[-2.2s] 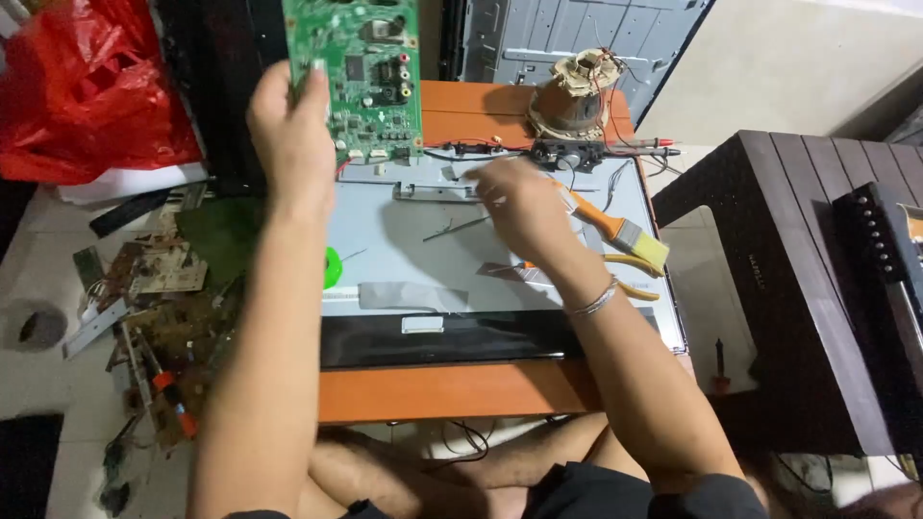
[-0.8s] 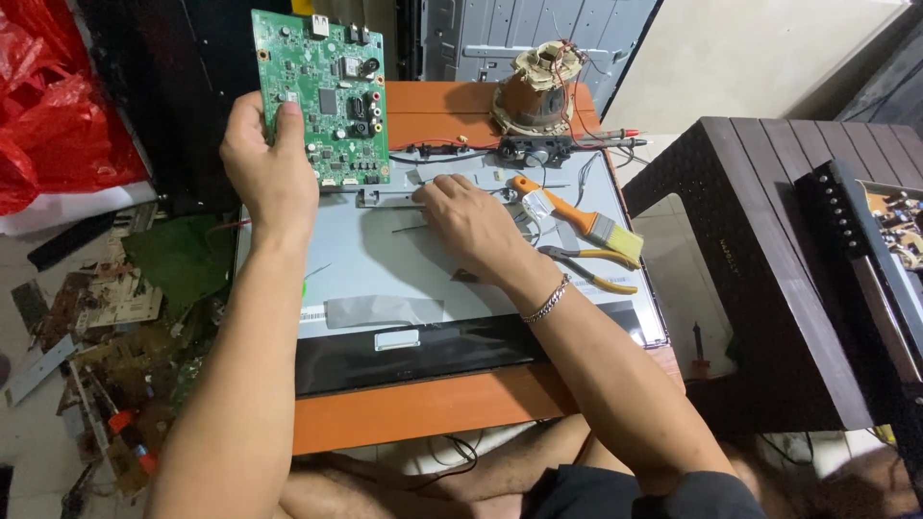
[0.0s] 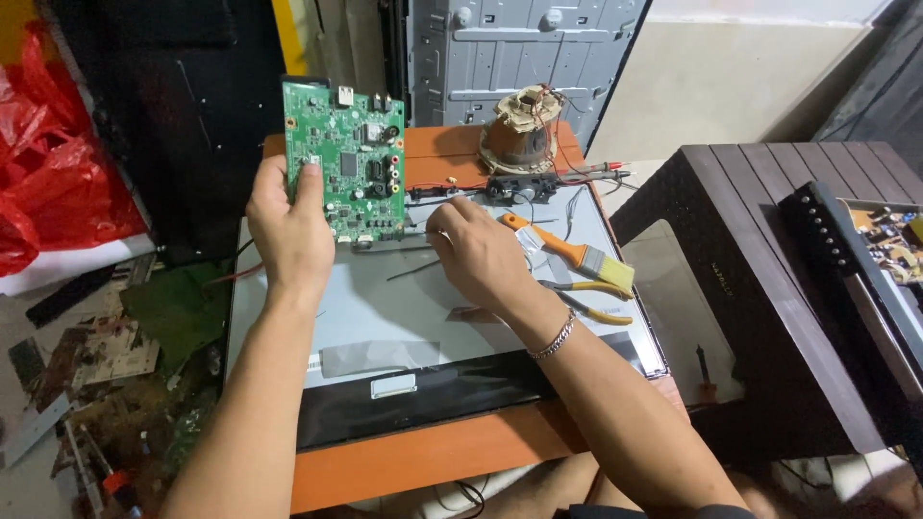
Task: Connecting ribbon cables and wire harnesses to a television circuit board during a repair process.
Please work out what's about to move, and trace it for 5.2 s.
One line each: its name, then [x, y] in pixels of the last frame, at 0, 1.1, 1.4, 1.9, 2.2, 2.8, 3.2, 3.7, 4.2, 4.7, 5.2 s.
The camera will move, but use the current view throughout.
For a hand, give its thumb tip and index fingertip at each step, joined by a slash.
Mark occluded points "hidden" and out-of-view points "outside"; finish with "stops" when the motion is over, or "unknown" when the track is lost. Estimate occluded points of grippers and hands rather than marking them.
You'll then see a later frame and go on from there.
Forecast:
green TV circuit board: [345, 163] [366, 175] [378, 179] [384, 184] [391, 190] [395, 195] stops
left hand: [309, 172]/[312, 177] [332, 175]/[332, 168] [342, 180]/[343, 178] [345, 187]/[347, 188] [356, 192]/[359, 189] [355, 191]/[359, 194] [356, 189]/[361, 189] [357, 190]/[360, 192] stops
right hand: [435, 237]/[433, 229] [444, 221]/[441, 206] [448, 210]/[447, 201] [451, 206]/[450, 194] stops

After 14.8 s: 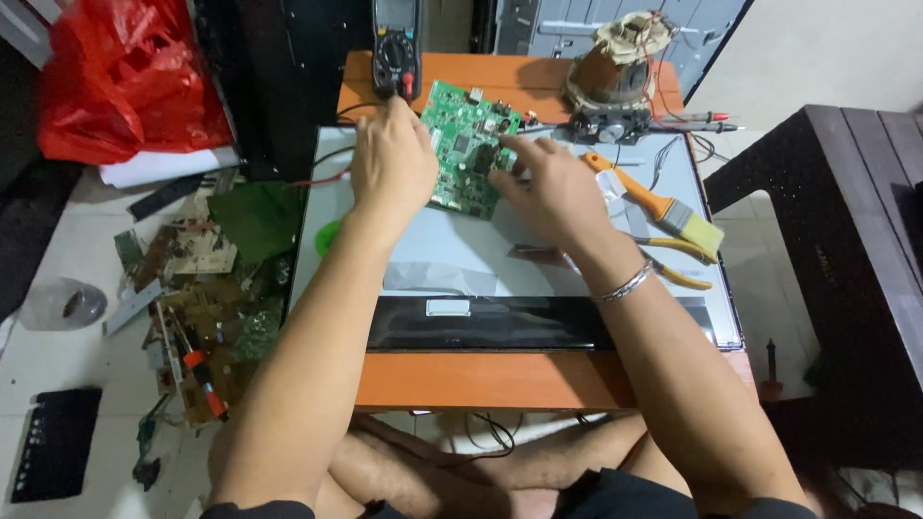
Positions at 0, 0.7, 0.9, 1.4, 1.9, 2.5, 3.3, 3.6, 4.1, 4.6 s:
green TV circuit board: [463, 148] [515, 109] [627, 67] [543, 115] [562, 100] [471, 236] [471, 236] [471, 236] [471, 236] [455, 215]
left hand: [417, 123]/[414, 121] [423, 85]/[424, 95] [431, 98]/[431, 108] [424, 140]/[423, 147] [427, 147]/[432, 150] [458, 137]/[462, 134] [474, 153]/[473, 159] [483, 173]/[465, 173] [469, 178]/[460, 178] [466, 146]/[465, 141]
right hand: [498, 173]/[503, 137] [555, 106]/[553, 98] [665, 73]/[680, 64] [583, 99]/[615, 72] [603, 92]/[634, 72] [504, 162]/[506, 161] [562, 120]/[557, 114] [621, 63]/[606, 82] [537, 101]/[537, 99] [601, 189]/[604, 164]

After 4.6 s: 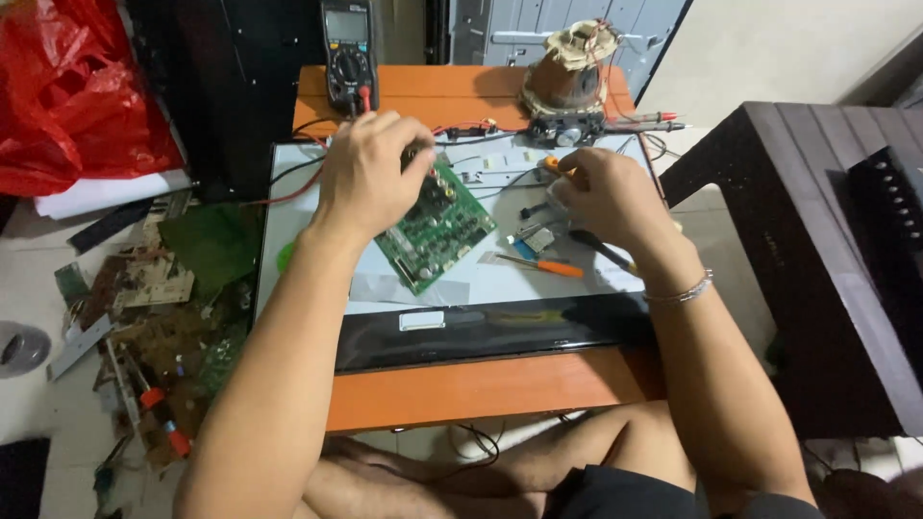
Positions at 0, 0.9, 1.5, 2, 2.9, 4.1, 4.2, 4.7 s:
green TV circuit board: [425, 223] [392, 211] stops
white ribbon cable with blue ends: [545, 228] [514, 207] [517, 154] [495, 165] [417, 242] [401, 285] stops
left hand: [432, 154]/[430, 149] [509, 213]/[509, 211] [518, 177]/[505, 141] [337, 54]/[355, 30] [393, 275]/[394, 277] [386, 316]/[392, 311] stops
right hand: [566, 189]/[568, 164] [558, 146]/[548, 133] [515, 178]/[526, 173] [497, 193]/[494, 197] [435, 268]/[425, 243] [433, 295]/[448, 292] [432, 293]/[448, 290] [431, 295]/[443, 286]

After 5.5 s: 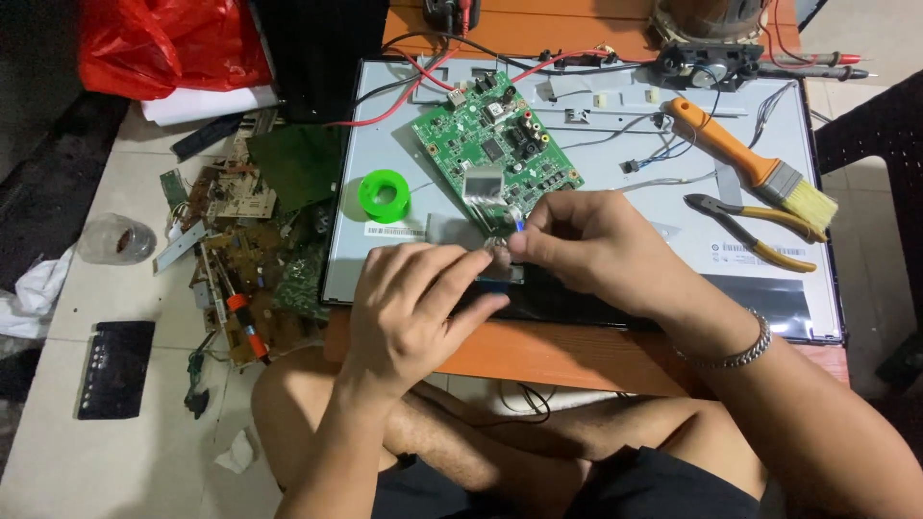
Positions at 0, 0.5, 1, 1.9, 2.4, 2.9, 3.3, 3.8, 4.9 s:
left hand: [503, 297]/[489, 257] [476, 268]/[469, 271] [476, 262]/[473, 266] [465, 278]/[470, 271] [459, 280]/[465, 275] [462, 283]/[472, 271] stops
right hand: [517, 248]/[528, 256] [507, 250]/[500, 220] [523, 235]/[514, 221] [510, 252]/[501, 244] stops

